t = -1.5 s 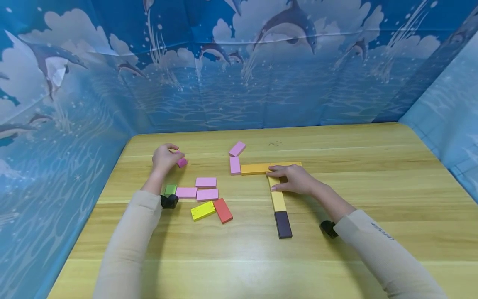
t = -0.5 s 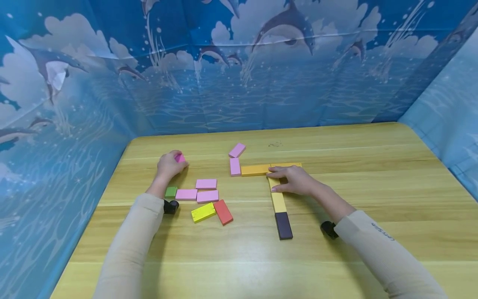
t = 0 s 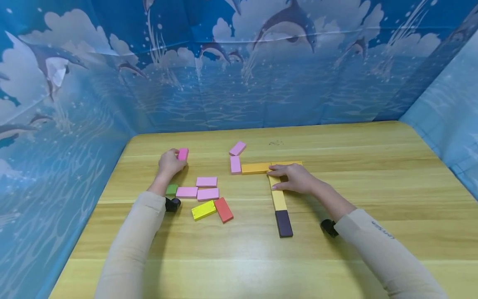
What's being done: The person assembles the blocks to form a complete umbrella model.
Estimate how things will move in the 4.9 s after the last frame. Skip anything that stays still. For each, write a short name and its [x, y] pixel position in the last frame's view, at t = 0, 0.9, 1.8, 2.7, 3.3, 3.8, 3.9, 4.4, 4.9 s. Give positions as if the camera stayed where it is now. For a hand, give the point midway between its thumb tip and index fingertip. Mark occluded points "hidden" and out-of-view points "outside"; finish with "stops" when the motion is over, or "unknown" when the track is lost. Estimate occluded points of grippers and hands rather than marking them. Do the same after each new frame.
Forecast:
dark pink rectangular block: [183, 155] [187, 155] [200, 149] [222, 141] [234, 138] [244, 137] [245, 136] [250, 135] [252, 137]
left hand: [189, 156] [193, 159] [206, 151] [228, 144] [240, 141] [250, 139] [251, 139] [254, 137] [257, 138]

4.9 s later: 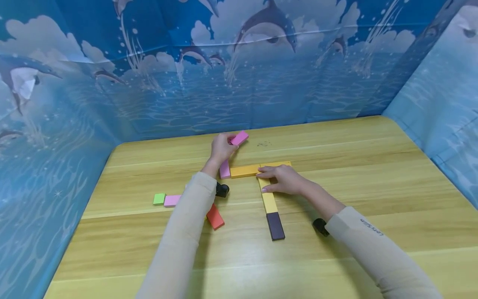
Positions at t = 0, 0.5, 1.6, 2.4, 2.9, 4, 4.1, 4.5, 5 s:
left hand: [245, 140] [247, 141] [245, 142] [243, 139] [240, 142] [284, 209] unknown

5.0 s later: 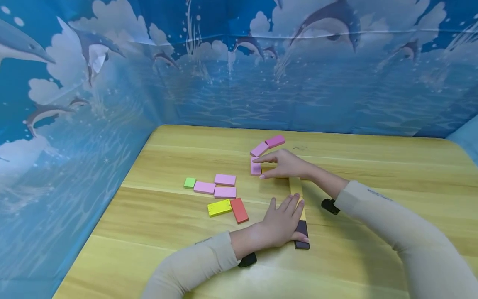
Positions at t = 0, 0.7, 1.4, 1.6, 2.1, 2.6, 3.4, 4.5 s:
light pink rectangular block: [225, 179] [225, 179] [225, 179] [225, 178] [225, 178] [228, 178] [241, 174] [282, 157]
right hand: [265, 170] [250, 169] [233, 175] [233, 177] [234, 178] [237, 178] [251, 173] [293, 156]

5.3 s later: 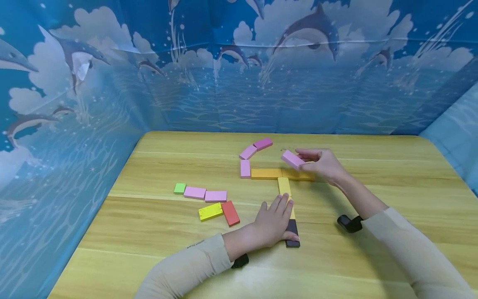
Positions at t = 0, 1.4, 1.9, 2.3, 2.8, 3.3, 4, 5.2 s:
light pink rectangular block: [294, 159] [319, 164] [317, 165] stops
right hand: [305, 159] [329, 163] [326, 166] [326, 167] [325, 167] [326, 166] [329, 162] [267, 158]

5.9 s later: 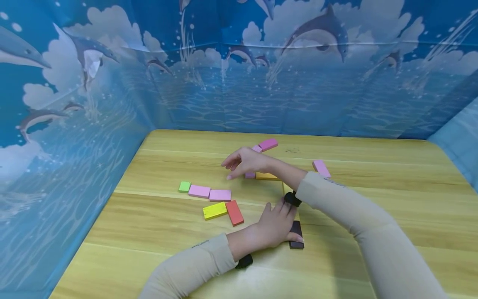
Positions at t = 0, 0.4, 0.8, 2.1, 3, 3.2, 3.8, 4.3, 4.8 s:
light pink rectangular block: [220, 195] [220, 195] [220, 195] [220, 194] [220, 190] [220, 186] [225, 183] [236, 178] [251, 172]
right hand: [233, 171] [226, 183] [226, 189] [229, 196] [231, 189] [230, 186] [234, 180] [247, 175] [263, 170]

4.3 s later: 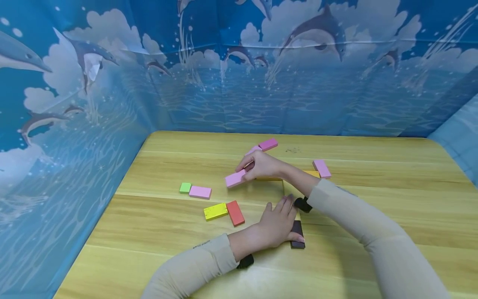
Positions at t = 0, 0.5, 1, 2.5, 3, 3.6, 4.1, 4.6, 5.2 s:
light pink rectangular block: [236, 179] [251, 173] [268, 169] [306, 150] [310, 151] stops
right hand: [247, 176] [263, 170] [280, 167] [317, 149] [320, 149] [321, 148] [320, 152] stops

